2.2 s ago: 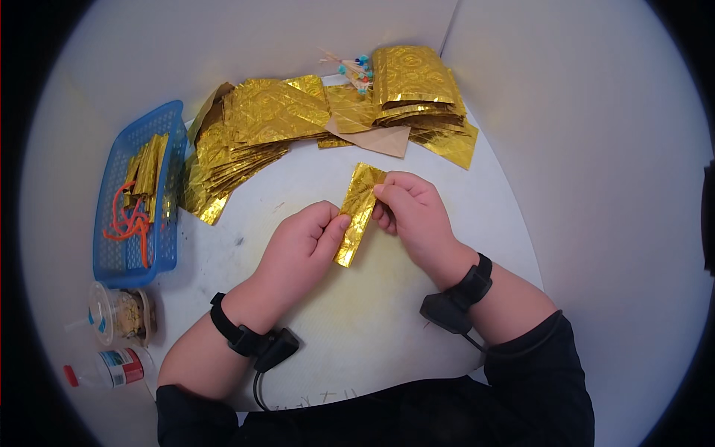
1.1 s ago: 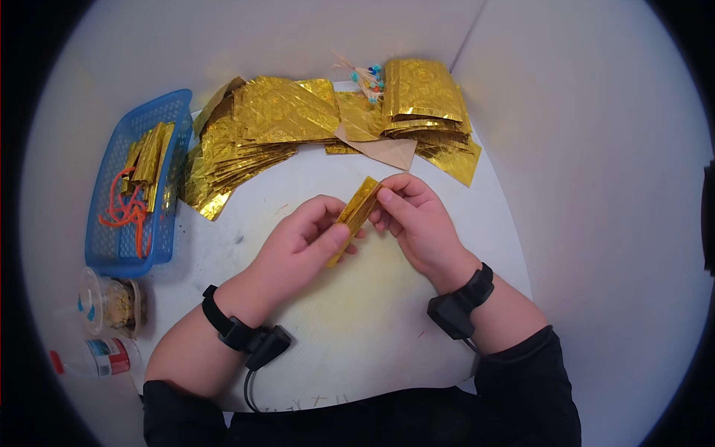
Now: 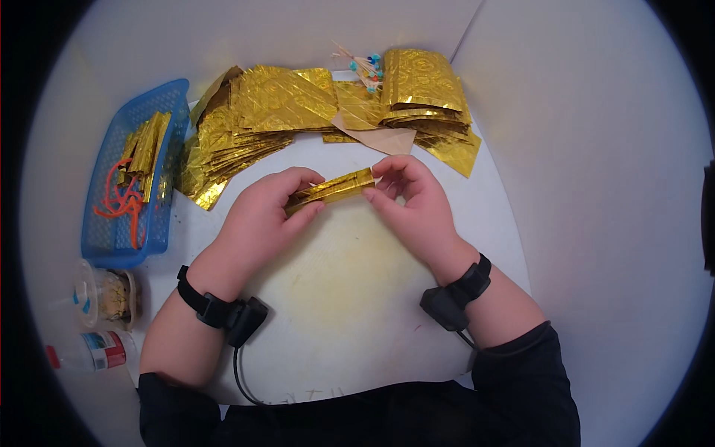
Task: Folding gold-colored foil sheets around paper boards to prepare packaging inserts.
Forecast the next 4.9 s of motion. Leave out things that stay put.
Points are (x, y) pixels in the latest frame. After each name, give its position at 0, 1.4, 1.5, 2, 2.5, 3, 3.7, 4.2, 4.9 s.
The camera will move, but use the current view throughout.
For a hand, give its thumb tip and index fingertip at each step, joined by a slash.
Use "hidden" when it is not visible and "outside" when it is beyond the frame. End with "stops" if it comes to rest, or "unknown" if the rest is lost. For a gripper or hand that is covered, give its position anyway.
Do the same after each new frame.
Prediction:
folded gold foil sheet: (330, 191) (320, 221) (320, 221) (318, 220) (317, 220) (314, 219) (305, 206) (305, 205) (314, 236)
left hand: (316, 209)/(313, 186) (284, 251)/(291, 238) (284, 250)/(293, 237) (285, 246)/(288, 235) (292, 244)/(287, 237) (301, 266)/(323, 242) (298, 265)/(298, 228) (293, 266)/(296, 229) (291, 261)/(301, 248)
right hand: (365, 190)/(372, 179) (366, 240)/(356, 231) (366, 242)/(356, 233) (359, 232)/(360, 226) (355, 224)/(361, 222) (351, 223)/(364, 217) (341, 266)/(321, 246) (344, 265)/(325, 244) (357, 233)/(327, 203)

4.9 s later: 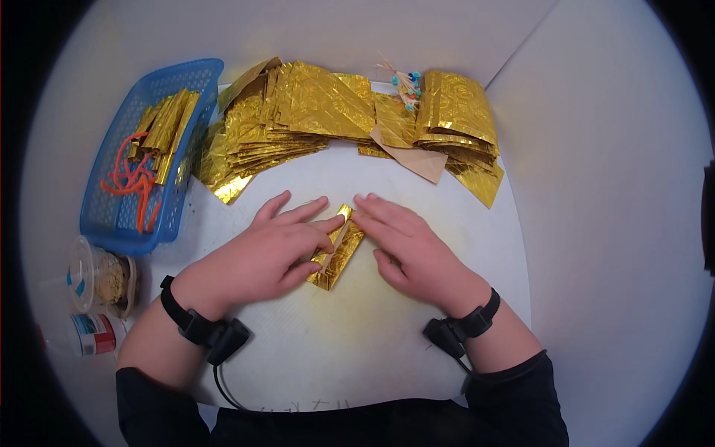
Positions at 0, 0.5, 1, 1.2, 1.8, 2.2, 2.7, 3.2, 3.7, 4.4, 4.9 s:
folded gold foil sheet: (337, 247) (336, 234) (340, 235) (338, 235) (339, 237) (338, 238) (339, 230) stops
left hand: (310, 268)/(322, 256) (304, 267)/(314, 252) (308, 268)/(304, 251) (309, 271)/(304, 255) (311, 266)/(310, 256) (308, 267)/(308, 259) (310, 262)/(310, 251) (307, 262)/(308, 249) (304, 257)/(304, 246) (298, 254)/(322, 236) (299, 264)/(324, 240)
right hand: (380, 249)/(358, 216) (382, 251)/(360, 221) (379, 245)/(370, 234) (379, 245)/(372, 235) (375, 250)/(368, 240) (372, 253)/(363, 244) (377, 245)/(366, 231) (378, 241)/(364, 227) (377, 239)/(370, 228) (368, 224)/(371, 221) (368, 245)/(352, 224)

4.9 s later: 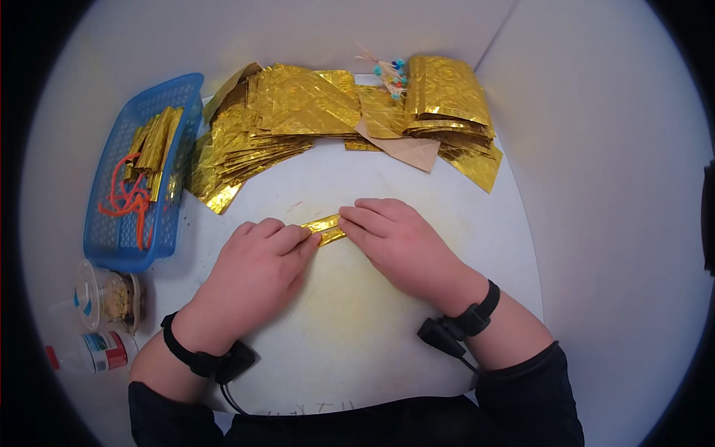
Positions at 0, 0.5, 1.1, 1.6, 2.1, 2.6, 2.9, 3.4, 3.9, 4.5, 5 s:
left hand: (294, 267)/(317, 241) (299, 276)/(318, 245) (287, 272)/(305, 243) (296, 260)/(296, 227) (299, 253)/(299, 229) (298, 246)/(300, 230) (296, 248)/(296, 236) (297, 250)/(291, 234) (292, 243)/(285, 239) (300, 264)/(320, 241) (296, 264)/(324, 235)
right hand: (362, 242)/(344, 223) (361, 260)/(343, 225) (366, 265)/(346, 222) stops

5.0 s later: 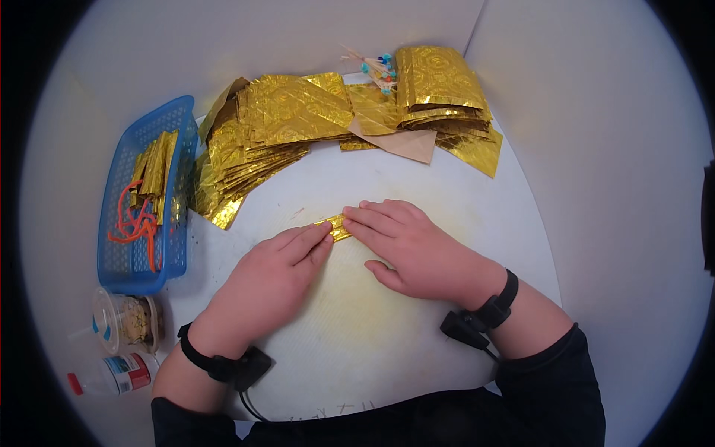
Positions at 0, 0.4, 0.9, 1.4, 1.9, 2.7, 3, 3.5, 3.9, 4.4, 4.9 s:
left hand: (306, 269)/(331, 238) (315, 280)/(331, 238) (321, 288)/(331, 240) (317, 286)/(330, 236) (322, 290)/(331, 239) (286, 277)/(305, 246) (289, 272)/(307, 240) (292, 266)/(307, 237) (323, 284)/(349, 253) (331, 278)/(341, 249) (300, 265)/(304, 254)
right hand: (373, 265)/(346, 222) (381, 251)/(365, 231) (391, 242)/(382, 231) (386, 246)/(368, 231) (362, 278)/(342, 230) (360, 292)/(344, 225) (366, 288)/(352, 219) (356, 294)/(348, 224) (352, 299)/(349, 223) stops

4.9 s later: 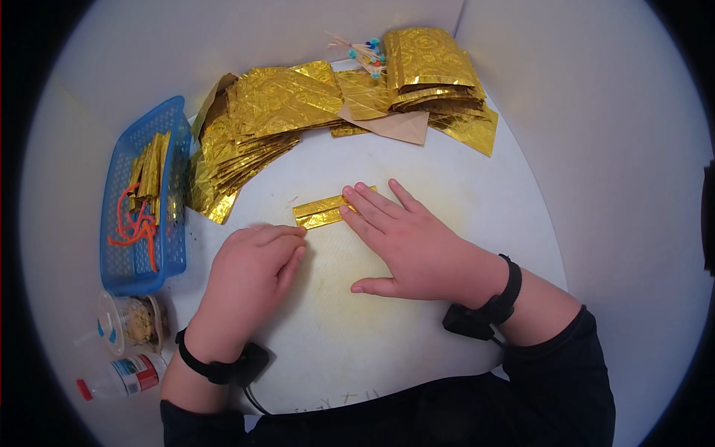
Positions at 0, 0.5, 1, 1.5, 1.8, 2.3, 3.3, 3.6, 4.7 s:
folded gold foil sheet: (335, 209) (333, 208) (334, 207) (336, 208) (337, 208) (326, 211) (336, 215) (369, 173) (359, 203)
left hand: (297, 256)/(301, 244) (318, 272)/(326, 227) (317, 271)/(326, 221) (313, 268)/(324, 223) (313, 268)/(323, 223) (316, 269)/(323, 223) (306, 240)/(306, 226) (331, 213)/(329, 212) (357, 210)/(373, 205)
right hand: (355, 285)/(349, 207) (353, 288)/(342, 208) (354, 289)/(340, 218) (370, 251)/(356, 218) (386, 220)/(382, 215) (364, 249)/(342, 215) (362, 225)/(359, 210) (371, 197)/(382, 181) (373, 213)/(375, 199)

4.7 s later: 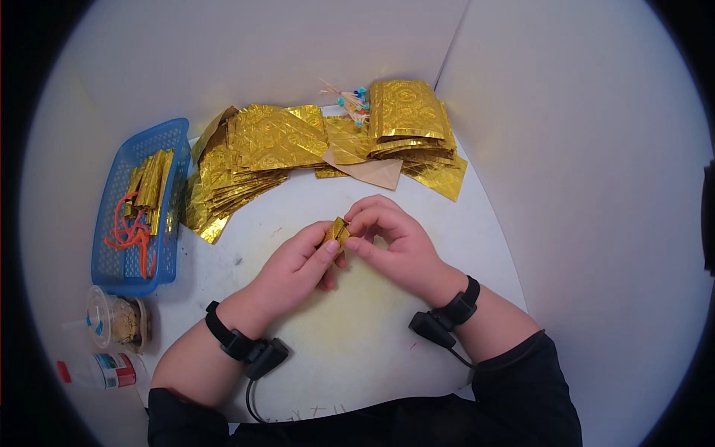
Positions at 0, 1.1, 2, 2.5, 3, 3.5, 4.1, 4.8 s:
left hand: (334, 242)/(348, 239) (346, 257)/(352, 239) (323, 229)/(316, 211) (329, 238)/(330, 233) (332, 242)/(333, 242) (328, 238)/(331, 239) (329, 237)/(329, 240) (331, 240)/(325, 250)

